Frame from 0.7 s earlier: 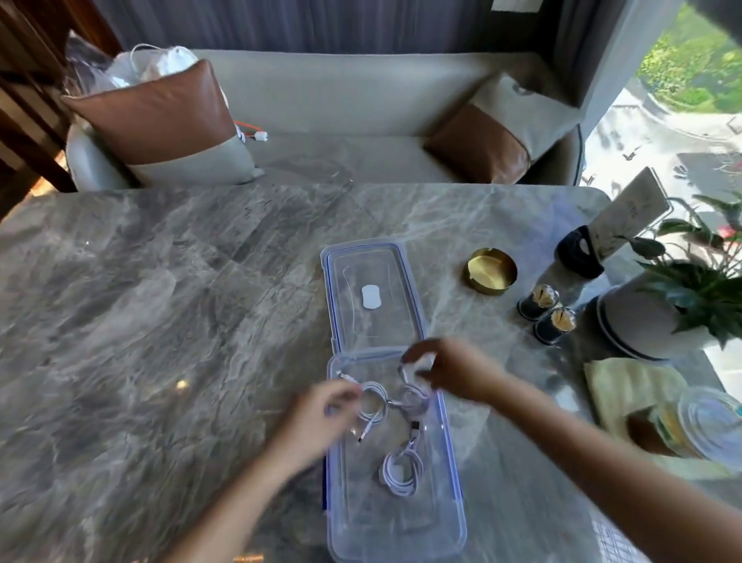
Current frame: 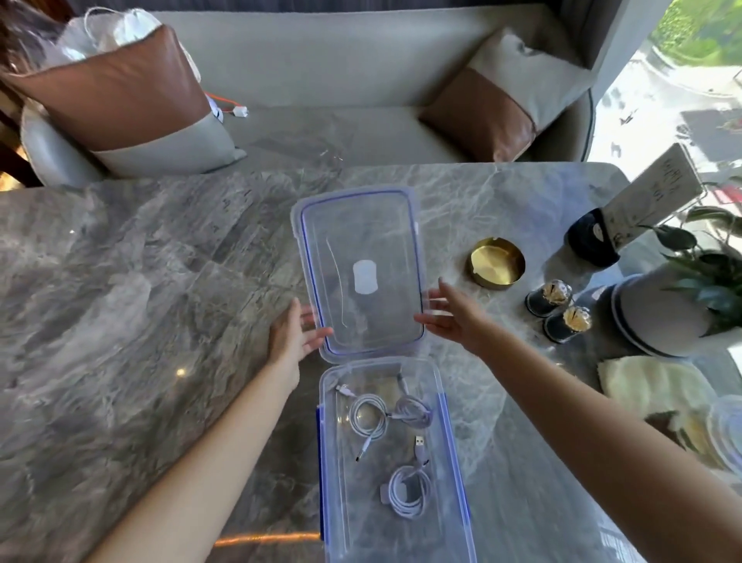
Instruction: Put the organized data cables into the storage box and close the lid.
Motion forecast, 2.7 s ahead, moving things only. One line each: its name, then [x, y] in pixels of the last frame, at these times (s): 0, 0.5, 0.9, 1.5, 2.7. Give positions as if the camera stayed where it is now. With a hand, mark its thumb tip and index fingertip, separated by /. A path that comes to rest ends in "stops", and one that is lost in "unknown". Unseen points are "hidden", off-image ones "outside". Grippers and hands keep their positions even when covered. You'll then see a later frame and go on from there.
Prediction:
clear plastic lid with blue trim: [364, 276] [399, 491] [395, 491] [392, 466] [389, 450]
clear storage box with blue latches: [392, 462] [392, 462] [392, 462] [398, 459] [393, 440]
left hand: [296, 299]/[315, 310] [342, 443]/[322, 411] [332, 449]/[315, 406] [325, 417]/[309, 378] [336, 409]/[319, 402]
right hand: [437, 279]/[425, 297] [444, 435]/[451, 387] [434, 439]/[444, 390] [430, 397]/[434, 356] [421, 391]/[446, 370]

